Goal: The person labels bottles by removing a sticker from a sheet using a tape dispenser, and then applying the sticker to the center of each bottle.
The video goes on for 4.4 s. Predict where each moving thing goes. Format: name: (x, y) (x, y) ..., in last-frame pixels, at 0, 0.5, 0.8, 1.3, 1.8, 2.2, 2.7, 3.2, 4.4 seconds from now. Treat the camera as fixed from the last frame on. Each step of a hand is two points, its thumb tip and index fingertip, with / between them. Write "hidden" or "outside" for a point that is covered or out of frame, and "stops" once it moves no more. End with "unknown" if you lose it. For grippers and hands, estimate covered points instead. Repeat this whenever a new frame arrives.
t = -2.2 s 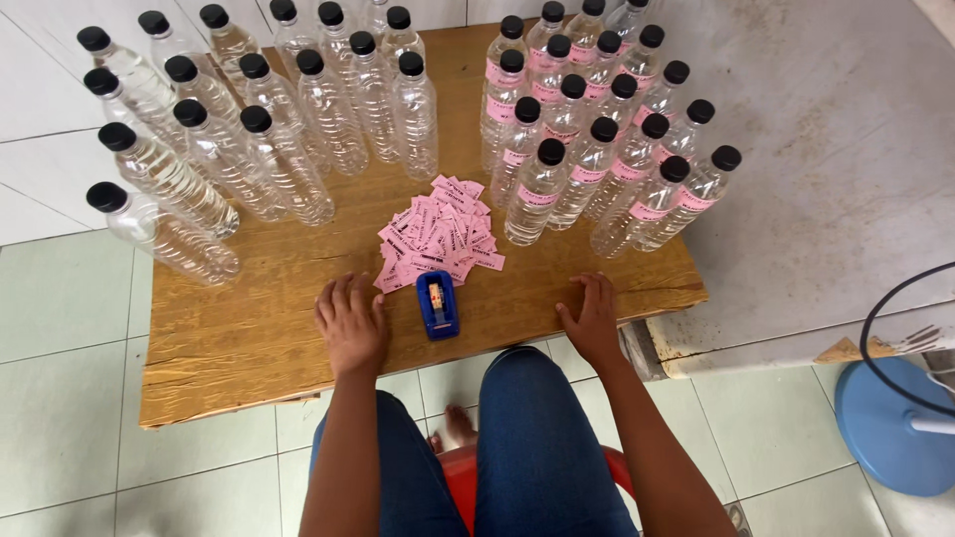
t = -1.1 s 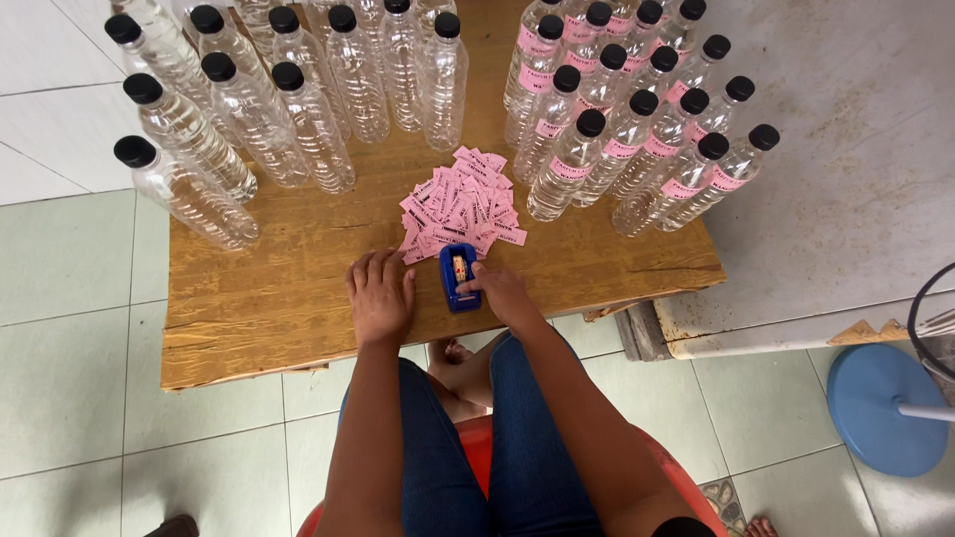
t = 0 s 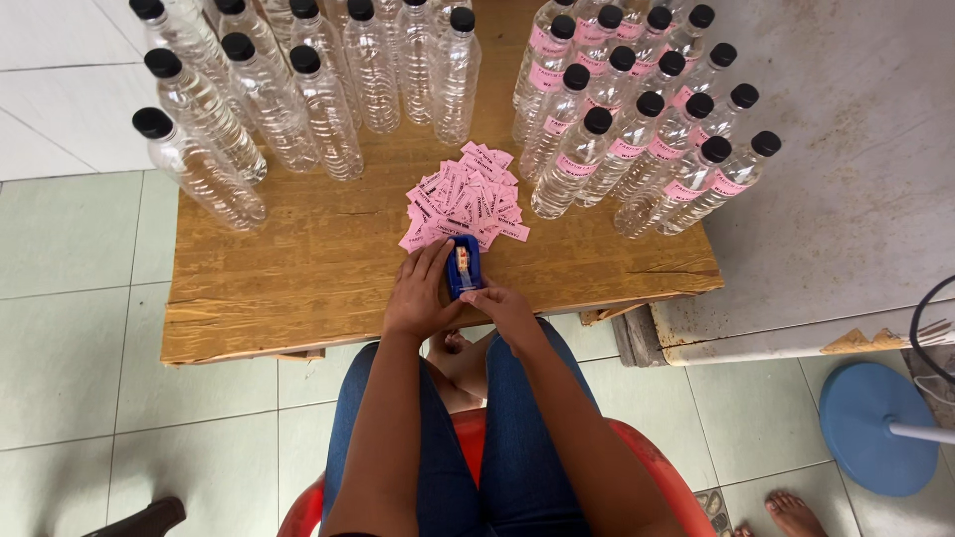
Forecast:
strip of clear tape: (469, 286) (470, 298) (472, 299) (473, 303) (476, 306) (478, 312) (477, 316) (480, 323) (481, 332)
right hand: (462, 288)/(459, 293) (470, 310)/(464, 311) (473, 315)/(466, 316) (478, 322)/(470, 323) (480, 329)/(471, 329) (485, 343)/(478, 342) (486, 347)/(479, 350) (488, 356)/(480, 358) (494, 377)/(484, 377)

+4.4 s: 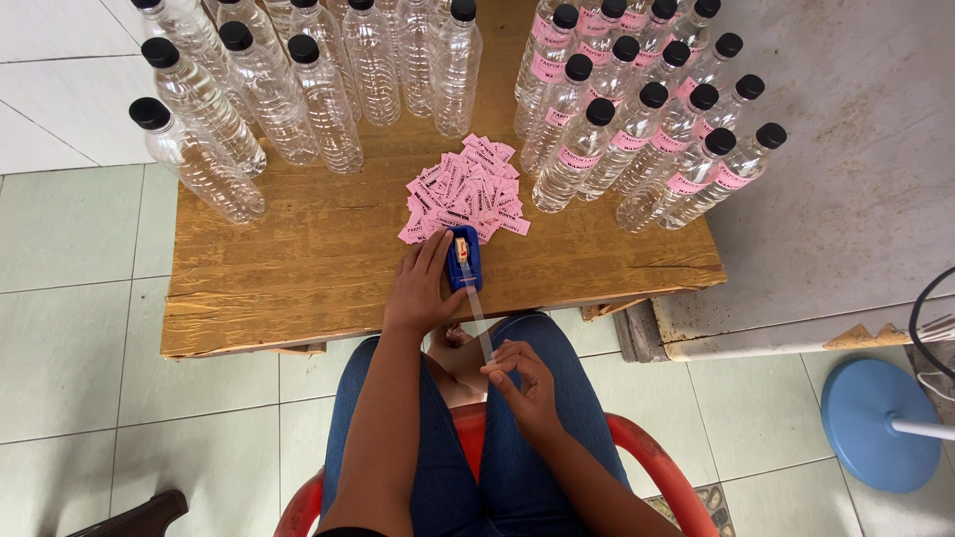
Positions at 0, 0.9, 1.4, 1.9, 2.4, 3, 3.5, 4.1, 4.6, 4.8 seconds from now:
strip of clear tape: (480, 325) (474, 341) (475, 336) (476, 337) (475, 337) (475, 339) (476, 338) (464, 343) (422, 365) (417, 375)
left hand: (468, 290)/(448, 234) (445, 294)/(450, 292) (470, 282)/(475, 290) (470, 285)/(475, 298) (470, 286)/(469, 294) (469, 287)/(469, 296) (469, 286)/(470, 297) (445, 289)/(449, 293) (385, 329)/(392, 332) (376, 333)/(377, 324)
right hand: (493, 370)/(483, 370) (488, 387)/(479, 383) (482, 392)/(476, 384) (482, 392)/(473, 383) (481, 391)/(473, 383) (481, 392)/(473, 384) (482, 392)/(474, 384) (476, 399)/(469, 389) (465, 422)/(469, 363) (460, 417)/(453, 402)

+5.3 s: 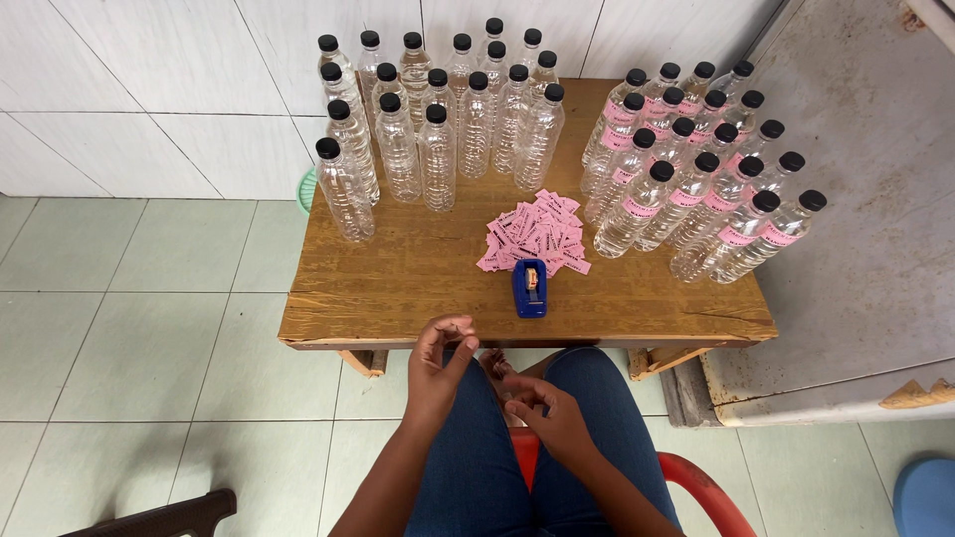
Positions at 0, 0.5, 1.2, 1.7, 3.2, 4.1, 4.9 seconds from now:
pink paper label: hidden hidden hidden hidden (542, 292) (572, 333) (605, 344)
strip of clear tape: (486, 358) (485, 348) (484, 334) hidden hidden hidden hidden
left hand: (472, 339)/(468, 322) (465, 332)/(464, 308) (474, 340)/(477, 317) (471, 338)/(478, 318) (531, 342)/(547, 307) (567, 332)/(587, 297) (601, 338)/(629, 305)
right hand: (508, 405)/(505, 383) (511, 403)/(505, 382) (564, 275)/(562, 257) (553, 243)/(521, 226) (552, 303)/(542, 287) (572, 335)/(556, 315) (585, 363)/(579, 336)

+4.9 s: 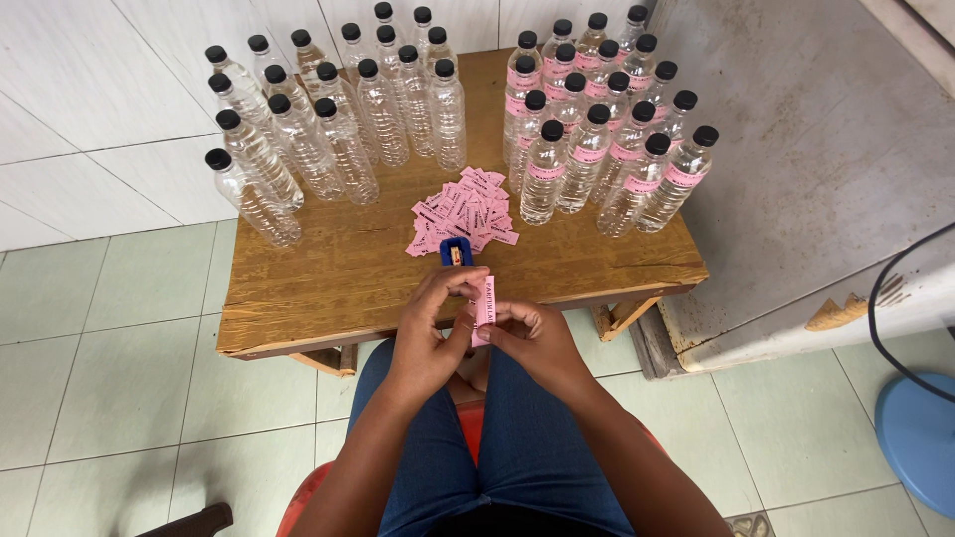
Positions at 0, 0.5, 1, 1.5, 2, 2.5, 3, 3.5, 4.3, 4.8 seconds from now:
pink paper label: (483, 310) (476, 321) (482, 319) (507, 304) (506, 306) (497, 316) (490, 311) (506, 313) (491, 333) (495, 338)
strip of clear tape: hidden (473, 306) (475, 299) (511, 299) (511, 303) (507, 304) (490, 311) (502, 316) (491, 333) (495, 338)
left hand: (470, 306)/(485, 269) (434, 306)/(459, 259) (427, 296)/(454, 252) (500, 327)/(485, 303) (491, 323)/(484, 329) (481, 330)/(472, 338) (486, 337)/(473, 292) (473, 334)/(478, 332) (466, 337)/(465, 303) (492, 354)/(485, 356)
right hand: (475, 332)/(470, 307) (473, 344)/(466, 318) (480, 340)/(470, 318) (489, 314)/(490, 307) (517, 297)/(515, 302) (519, 297)/(520, 307) (497, 310)/(505, 316) (516, 303)/(521, 306) (490, 325)/(499, 325) (497, 324)/(507, 325)

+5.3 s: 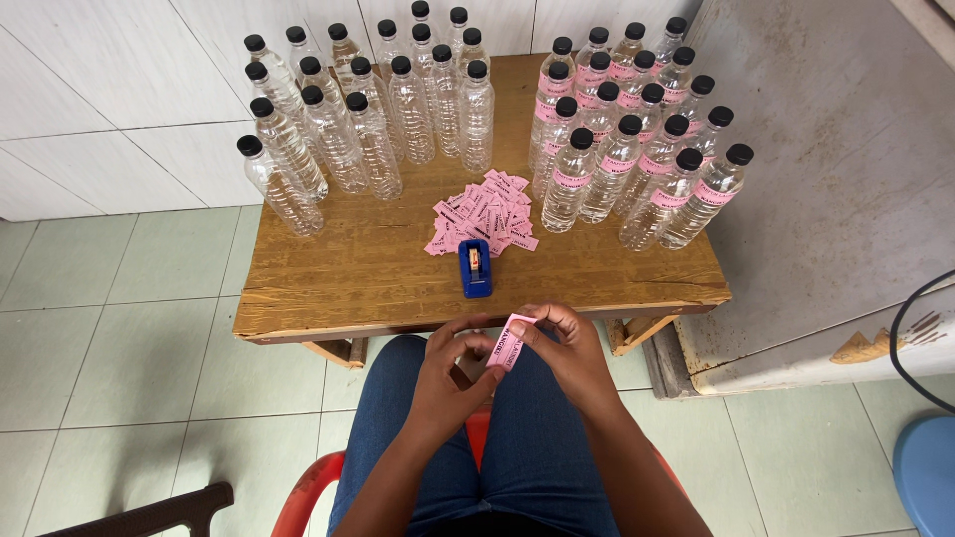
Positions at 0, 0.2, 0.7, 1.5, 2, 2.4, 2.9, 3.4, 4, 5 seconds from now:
clear plastic bottle with black cap: (284, 191) (284, 191) (284, 191) (284, 191) (284, 191) (284, 191) (284, 191) (276, 190) (316, 214) (429, 257)
pink paper label: (510, 342) (507, 343) (485, 336) (463, 331) (422, 314) (372, 312) (335, 299) (333, 301) (335, 299) (405, 321)
strip of clear tape: (510, 342) (507, 342) (479, 323) (463, 331) (426, 315) (374, 312) (335, 299) (333, 301) (335, 299) (405, 321)
left hand: (501, 370)/(498, 353) (505, 363)/(501, 331) (487, 344)/(481, 352) (453, 329)/(455, 316) (413, 312)/(415, 300) (363, 313)/(366, 305) (333, 302)/(332, 302) (335, 300)/(330, 311) (333, 298)/(331, 306) (401, 317)/(402, 329)
right hand: (515, 328)/(523, 323) (508, 332)/(513, 331) (478, 354)/(481, 332) (490, 342)/(493, 343) (490, 326)/(493, 325) (463, 308)/(468, 308) (341, 247)/(341, 229) (250, 184)/(218, 133) (294, 186)/(273, 168) (421, 242)/(395, 212)

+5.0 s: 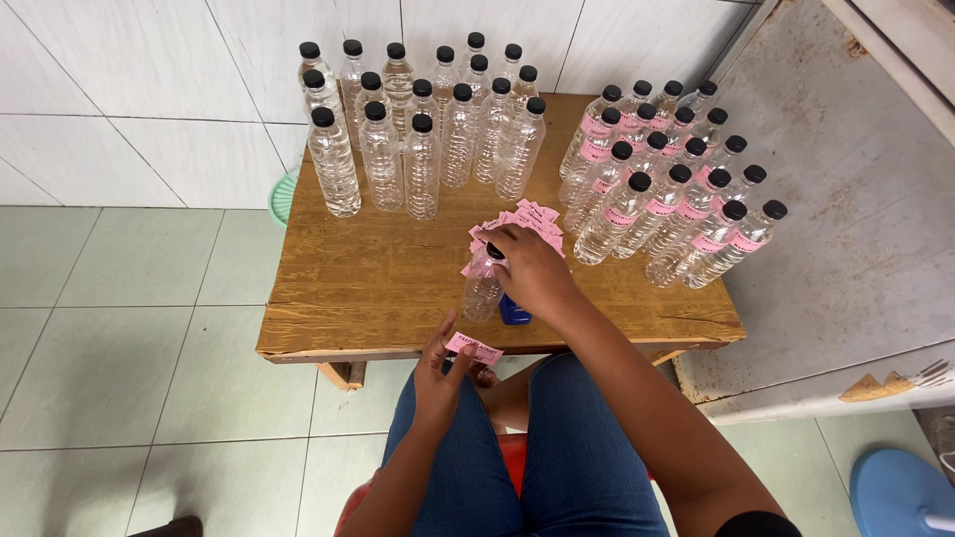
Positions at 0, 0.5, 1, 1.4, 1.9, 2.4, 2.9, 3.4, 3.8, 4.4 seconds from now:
pink paper label: (473, 349) (474, 348) (473, 347) (473, 347) (472, 342) (495, 354) (511, 350) (503, 336) (493, 305) (487, 298)
strip of clear tape: (473, 349) (474, 348) (473, 347) (473, 347) (472, 342) (495, 354) (506, 349) (499, 335) (490, 304) (486, 296)
left hand: (470, 345)/(468, 357) (471, 345)/(469, 353) (468, 345)/(469, 335) (468, 343)/(469, 333) (466, 342)/(470, 340) (484, 355)/(481, 335) (455, 342)/(461, 328) (445, 323)/(445, 325) (446, 283)/(447, 282) (455, 262)/(458, 261)
right hand: (497, 270)/(476, 238) (498, 261)/(484, 227) (493, 256)/(486, 226) (490, 263)/(486, 226) (535, 307)/(562, 260) (510, 360)/(510, 342) (529, 353)/(531, 348) (529, 346)/(533, 343) (517, 318)/(521, 317) (502, 319)/(507, 322)

